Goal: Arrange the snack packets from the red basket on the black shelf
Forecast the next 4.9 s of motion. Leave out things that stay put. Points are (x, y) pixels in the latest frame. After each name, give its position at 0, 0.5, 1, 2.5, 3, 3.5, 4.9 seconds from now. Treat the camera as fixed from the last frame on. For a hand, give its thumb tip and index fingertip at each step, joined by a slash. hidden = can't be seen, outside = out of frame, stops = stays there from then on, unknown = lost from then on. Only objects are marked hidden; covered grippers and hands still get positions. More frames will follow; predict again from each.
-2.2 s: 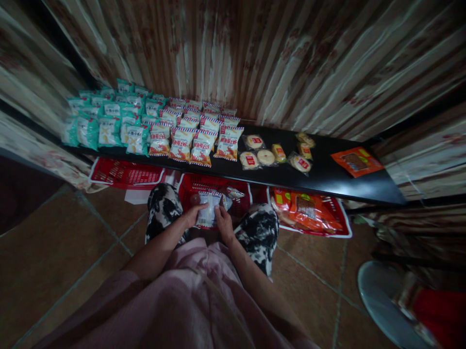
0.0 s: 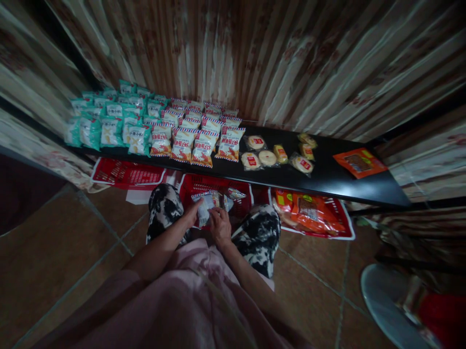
white snack packet with striped edges: (207, 207) (210, 204) (214, 204) (220, 205) (221, 203) (226, 190) (231, 162)
left hand: (203, 199)/(207, 203) (201, 196)/(205, 202) (209, 205)/(207, 204) (215, 212)/(213, 206) (215, 208)/(215, 203) unknown
right hand: (213, 216)/(208, 210) (213, 214)/(216, 206) (211, 216)/(221, 205) (218, 215)/(218, 208) (219, 212)/(222, 202) (225, 199)/(226, 193) (233, 169)/(234, 164)

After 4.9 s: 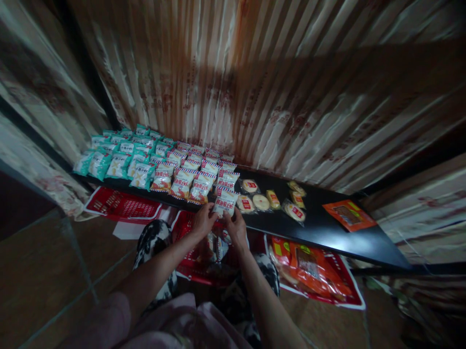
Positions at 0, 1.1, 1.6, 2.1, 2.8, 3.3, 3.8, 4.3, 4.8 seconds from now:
white snack packet with striped edges: (225, 205) (224, 193) (225, 191) (224, 190) stops
left hand: (215, 214)/(215, 206) (213, 211)/(215, 199) (214, 211)/(216, 198) (213, 211)/(216, 198) (214, 212)/(218, 197) (218, 210)/(221, 196) (222, 203)/(223, 188) stops
right hand: (226, 212)/(228, 206) (225, 202)/(229, 195) (226, 199)/(229, 193) (226, 196)/(229, 192) (227, 195)/(229, 192) (231, 193)/(235, 189) (231, 188)/(235, 184) stops

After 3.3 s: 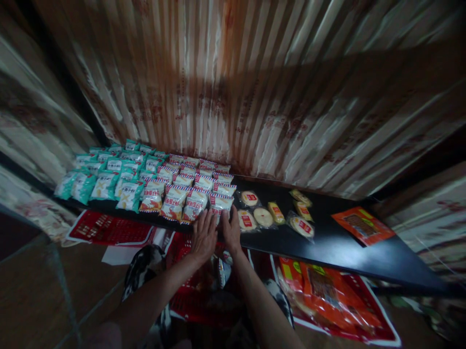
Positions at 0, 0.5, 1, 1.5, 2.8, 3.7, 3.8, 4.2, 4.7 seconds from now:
left hand: (214, 231)/(217, 215) (218, 223)/(218, 206) (217, 223)/(218, 206) (217, 222)/(217, 206) (193, 220)/(186, 203) (193, 218)/(188, 202) (193, 218)/(188, 202) (192, 218)/(188, 202) (176, 211)/(167, 196)
right hand: (227, 211)/(231, 205) (226, 205)/(232, 199) (225, 205)/(228, 198) (223, 205)/(230, 200) (210, 217)/(217, 203) stops

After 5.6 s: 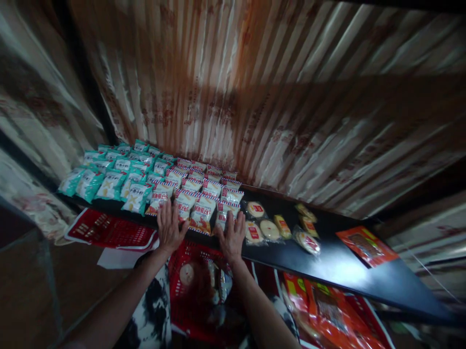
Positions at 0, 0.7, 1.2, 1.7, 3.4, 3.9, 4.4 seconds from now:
white snack packet with striped edges: (224, 284) (224, 284) (230, 277) (235, 271) (212, 288) (210, 286) (215, 287)
left hand: (188, 221)/(178, 204) (204, 282)/(211, 268) (207, 287)/(212, 278) (225, 274)/(231, 259) (211, 282)/(208, 280) (200, 273)/(199, 274) (199, 289)/(199, 283)
right hand: (220, 225)/(230, 212) (221, 285)/(225, 268) unknown

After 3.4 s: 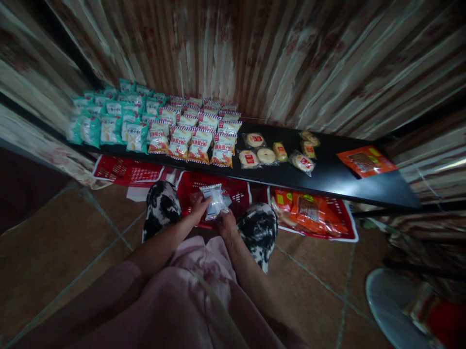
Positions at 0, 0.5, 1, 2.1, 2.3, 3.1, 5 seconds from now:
left hand: (213, 197)/(211, 197) (204, 192)/(204, 194) (204, 201)/(204, 199) (210, 200)/(210, 200) stops

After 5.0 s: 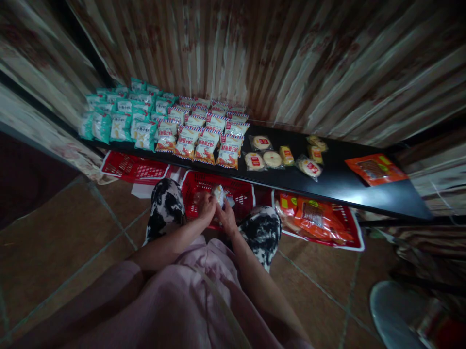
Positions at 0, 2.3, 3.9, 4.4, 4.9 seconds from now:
white snack packet with striped edges: (218, 198) (222, 199) (222, 204) (231, 201) (235, 205)
right hand: (216, 202)/(219, 198) (222, 203)/(220, 198) (224, 209)/(222, 204) (233, 207)/(229, 200) (238, 213)/(233, 206)

